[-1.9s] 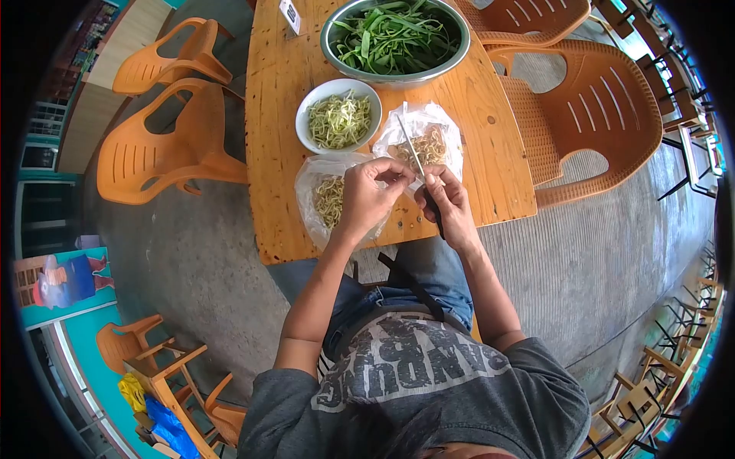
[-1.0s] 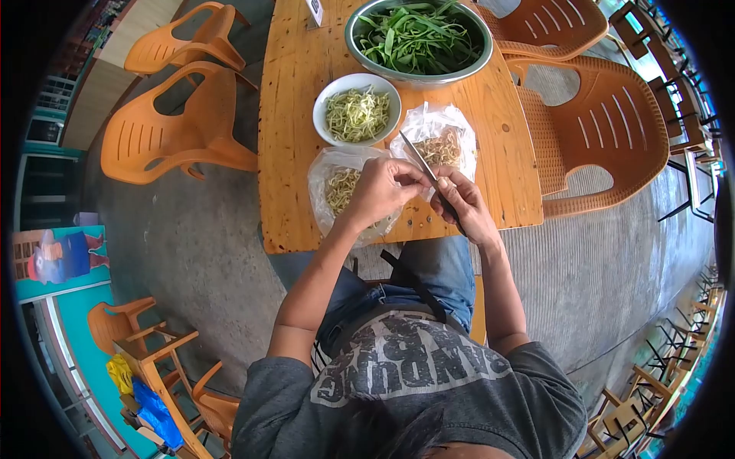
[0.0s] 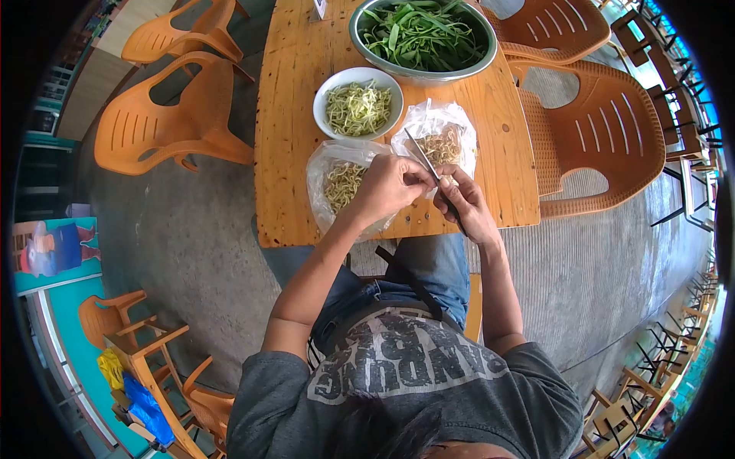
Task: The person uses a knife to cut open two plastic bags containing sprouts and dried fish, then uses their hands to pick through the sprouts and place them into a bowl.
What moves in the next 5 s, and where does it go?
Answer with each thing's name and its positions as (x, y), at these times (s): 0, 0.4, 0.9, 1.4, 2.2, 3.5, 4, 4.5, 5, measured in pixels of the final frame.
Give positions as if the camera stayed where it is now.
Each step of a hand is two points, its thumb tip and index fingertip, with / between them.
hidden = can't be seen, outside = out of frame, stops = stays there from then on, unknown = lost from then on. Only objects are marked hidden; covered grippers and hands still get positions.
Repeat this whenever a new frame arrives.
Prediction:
black-handled kitchen knife: (436, 180) (452, 151) (458, 157) (430, 153) (422, 160) (412, 169) (421, 168) (449, 180) (451, 180)
small bunch of bean sprouts: (426, 181) (380, 149) (348, 98) hidden hidden hidden hidden hidden hidden
small bunch of bean sprouts: hidden hidden hidden hidden (360, 173) (348, 167) (388, 192) (412, 179) (408, 175)
left hand: (426, 187)/(431, 183) (390, 149)/(393, 144) (352, 97)/(355, 89) (355, 165)/(359, 163) (357, 179)/(355, 175) (350, 176)/(350, 175) (380, 197)/(381, 190) (409, 182)/(411, 173) (414, 176)/(414, 174)
right hand: (445, 180)/(434, 176) (450, 168)/(452, 167) (451, 165)/(454, 161) (423, 174)/(424, 172) (415, 184)/(415, 178) (398, 182)/(396, 168) (395, 196)/(397, 192) (425, 181)/(421, 182) (439, 184)/(431, 170)

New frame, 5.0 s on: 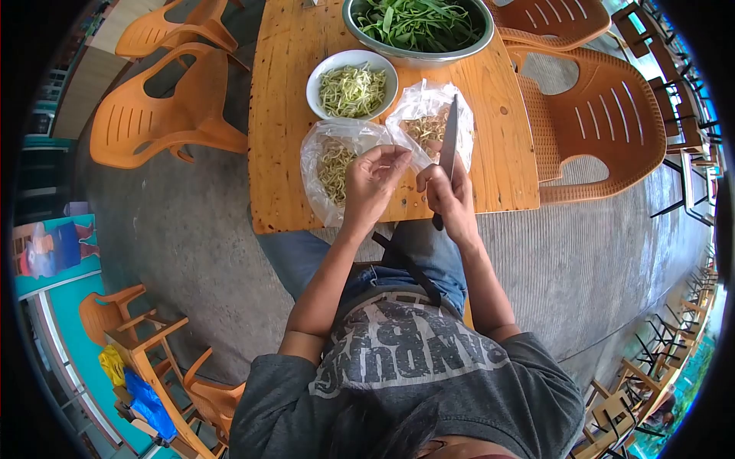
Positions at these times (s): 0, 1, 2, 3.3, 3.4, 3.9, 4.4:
black-handled kitchen knife: (447, 160) (437, 135) (327, 158) (361, 155) stops
small bunch of bean sprouts: (403, 155) (399, 198) hidden (319, 167) (322, 167) (323, 170) (330, 170)
left hand: (409, 156)/(409, 154) (402, 202)/(405, 197) (291, 236)/(300, 240) (318, 170)/(321, 166) (322, 172)/(325, 165) (323, 175)/(327, 168) (326, 178)/(329, 170)
right hand: (435, 163)/(427, 149) (441, 147)/(430, 154) (341, 177)/(348, 165) (341, 180)/(345, 167) (337, 181)/(342, 167) (350, 169)/(351, 174) (348, 166)/(348, 174)

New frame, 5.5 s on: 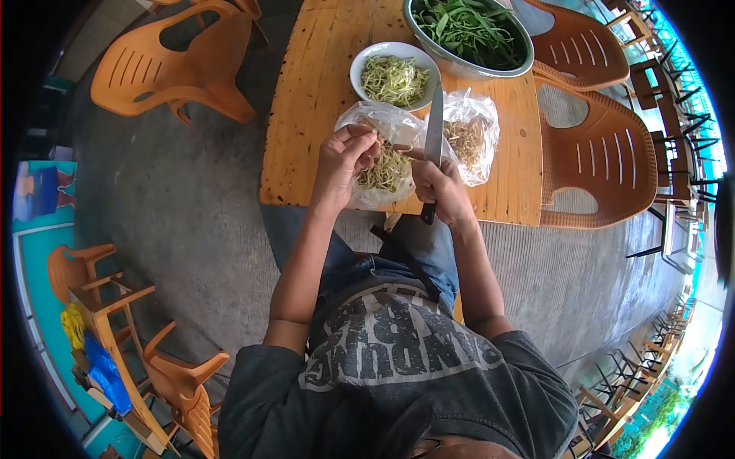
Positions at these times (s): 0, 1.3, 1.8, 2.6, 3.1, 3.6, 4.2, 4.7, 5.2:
black-handled kitchen knife: (433, 150) (459, 149) (482, 130) (427, 136) (427, 147) (443, 158) (493, 143) (366, 136) (387, 134)
small bunch of bean sprouts: (377, 137) hidden hidden (377, 159) (391, 155) (433, 154) (415, 185) (384, 176) (355, 169)
left hand: (371, 135)/(374, 132) (378, 138)/(382, 132) (327, 139)/(340, 140) (365, 156)/(380, 155) (385, 153)/(389, 152) (431, 151)/(431, 149) (408, 174)/(421, 175) (322, 175)/(338, 168) (351, 170)/(359, 169)
right hand: (419, 158)/(401, 154) (451, 140)/(444, 129) (473, 146)/(477, 139) (395, 151)/(394, 145) (427, 158)/(420, 134) (451, 163)/(439, 144) (474, 158)/(479, 152) (379, 156)/(387, 146) (379, 154)/(385, 149)

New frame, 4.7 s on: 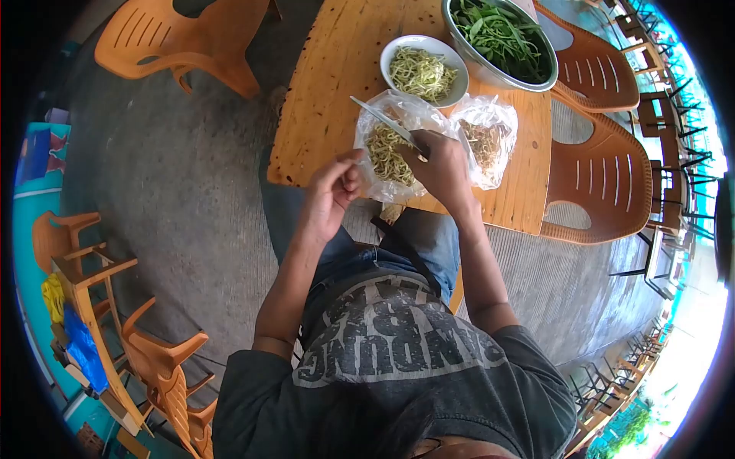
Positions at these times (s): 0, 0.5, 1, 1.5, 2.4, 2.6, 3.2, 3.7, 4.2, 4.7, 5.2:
black-handled kitchen knife: (394, 126) (417, 127) (472, 151) (461, 164) (471, 163) (473, 161) (472, 166) (474, 165) (497, 174) (506, 141) (412, 145)
small bunch of bean sprouts: (411, 169) (381, 158) (417, 157) (445, 156) (467, 163) (469, 164) (468, 168) (471, 169) (457, 163) (438, 160) (417, 157)
left hand: (345, 160)/(361, 154) (378, 158)/(385, 159) (412, 149)/(415, 146) (440, 147)/(442, 144) (469, 154)/(472, 156) (471, 157)/(474, 158) (469, 165)/(473, 163) (472, 167)/(474, 168) (456, 162)/(459, 158) (363, 199)/(367, 199) (341, 158)/(355, 168)
right hand: (404, 148)/(413, 139) (406, 146)/(411, 141) (467, 156)/(457, 137) (474, 168)/(454, 150) (476, 176)/(477, 161) (477, 178)/(479, 162) (472, 181)/(480, 167) (478, 182)/(480, 169) (508, 175)/(501, 163) (496, 152)/(499, 152) (416, 166)/(426, 160)

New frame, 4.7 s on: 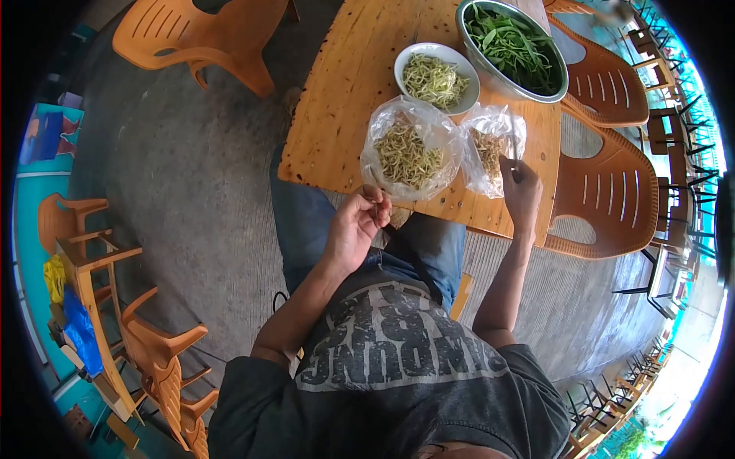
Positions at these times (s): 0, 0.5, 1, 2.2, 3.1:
black-handled kitchen knife: (514, 150) (422, 150) (462, 151) (473, 168) (518, 158)
small bunch of bean sprouts: (446, 166) (425, 162) (404, 158) (465, 163) (436, 214)
left hand: (371, 199)/(374, 200) (352, 158)/(364, 169) (394, 159)/(405, 155) (465, 162)/(469, 165) (443, 203)/(450, 209)
right hand: (504, 161)/(507, 161) (425, 171)/(435, 166) (438, 161)/(436, 162) (483, 176)/(475, 159) (508, 162)/(511, 154)

